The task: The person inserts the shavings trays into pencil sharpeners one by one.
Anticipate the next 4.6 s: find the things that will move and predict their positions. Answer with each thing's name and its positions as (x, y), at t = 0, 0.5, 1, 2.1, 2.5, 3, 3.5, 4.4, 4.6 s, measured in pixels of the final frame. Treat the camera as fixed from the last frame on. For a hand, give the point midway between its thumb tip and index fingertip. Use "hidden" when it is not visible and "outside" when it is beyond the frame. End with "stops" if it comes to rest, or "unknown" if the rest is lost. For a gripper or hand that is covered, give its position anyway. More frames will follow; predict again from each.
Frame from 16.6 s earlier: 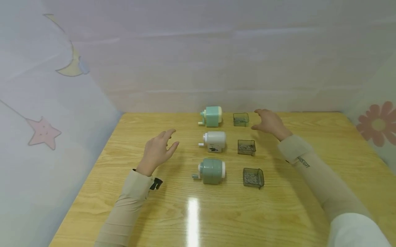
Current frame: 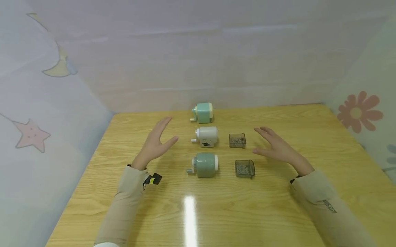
dark transparent shavings tray: (237, 141) (237, 141) (237, 141) (235, 141) (235, 141) (233, 141) (230, 140) (225, 140) (225, 140)
left hand: (179, 127) (175, 130) (177, 130) (204, 133) (206, 131) stops
right hand: (258, 139) (254, 141) (247, 141) (244, 143) (244, 142) (242, 142) (239, 141) (234, 141) (233, 140)

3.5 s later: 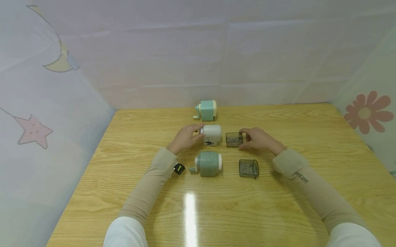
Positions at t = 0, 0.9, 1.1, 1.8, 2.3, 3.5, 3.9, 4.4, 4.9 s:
dark transparent shavings tray: (234, 139) (229, 139) (229, 139) (226, 138) (225, 138) stops
right hand: (243, 141) (238, 140) (237, 140) (233, 139) (232, 138) (229, 138) (229, 139) stops

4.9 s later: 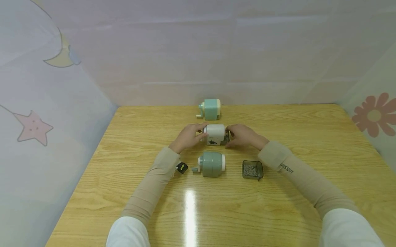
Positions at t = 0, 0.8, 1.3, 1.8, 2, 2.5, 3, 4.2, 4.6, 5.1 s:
left hand: (213, 129) (213, 128) (214, 128) (214, 128) (214, 128) (213, 129) (213, 129) (213, 128) (205, 130) (195, 136)
right hand: (229, 139) (229, 140) (228, 141) (228, 141) (227, 141) (227, 142) (228, 142) (226, 140) (238, 135) (253, 145)

